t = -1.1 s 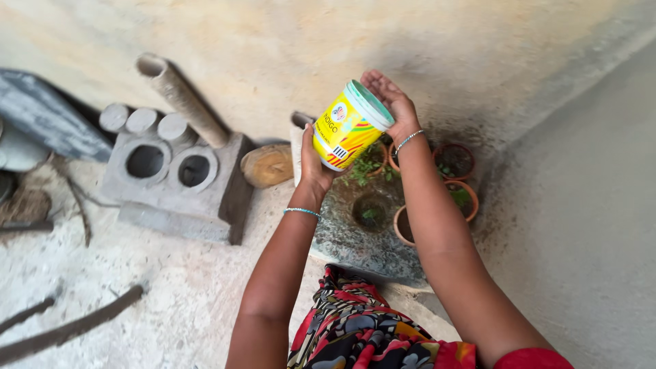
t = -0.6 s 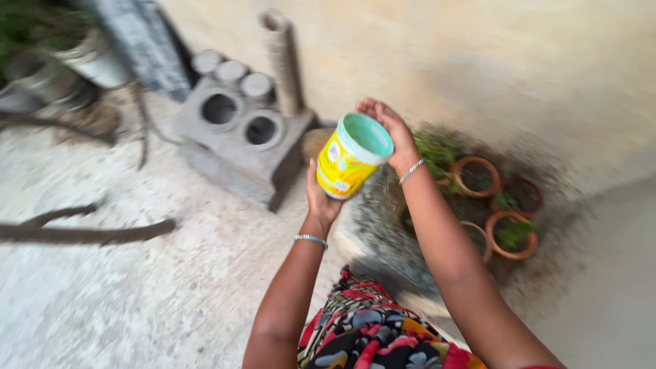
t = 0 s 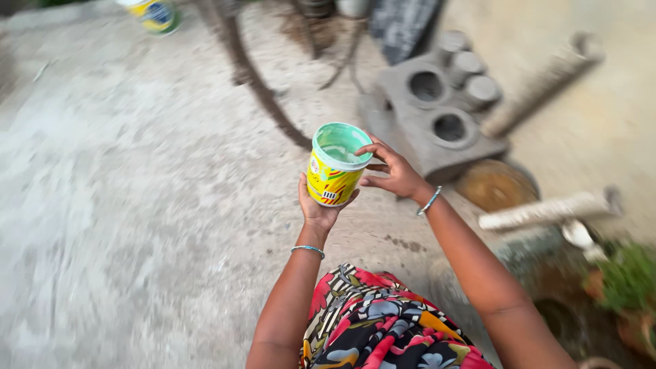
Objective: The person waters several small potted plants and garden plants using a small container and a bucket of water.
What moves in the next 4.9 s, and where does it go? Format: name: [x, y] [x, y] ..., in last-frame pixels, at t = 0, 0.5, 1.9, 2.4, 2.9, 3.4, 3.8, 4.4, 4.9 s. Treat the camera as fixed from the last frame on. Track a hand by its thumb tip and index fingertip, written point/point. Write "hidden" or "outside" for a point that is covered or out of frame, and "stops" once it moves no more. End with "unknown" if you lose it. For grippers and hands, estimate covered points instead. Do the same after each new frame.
small yellow plastic container with green interior: [337, 164] [238, 155] [88, 46] [62, 5] outside outside outside outside outside
left hand: [300, 175]/[330, 162] [213, 179]/[240, 158] [82, 73]/[108, 67] [57, 28]/[84, 29] outside outside outside outside outside
right hand: [362, 180]/[359, 154] [255, 152]/[253, 139] [82, 35]/[79, 25] outside outside outside outside outside outside

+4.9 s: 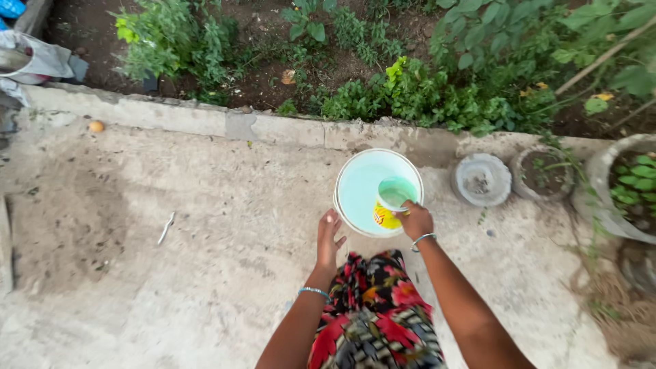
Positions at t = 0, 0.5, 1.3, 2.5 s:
small yellow plastic container with green interior: [394, 202] [371, 211] [335, 191] [80, 121]
left hand: [329, 217]/[331, 210] [326, 205]/[330, 200] [273, 204]/[283, 192] [36, 152]/[71, 107]
right hand: [392, 211]/[402, 207] [364, 197]/[372, 193] [347, 207]/[355, 195] [8, 58]/outside

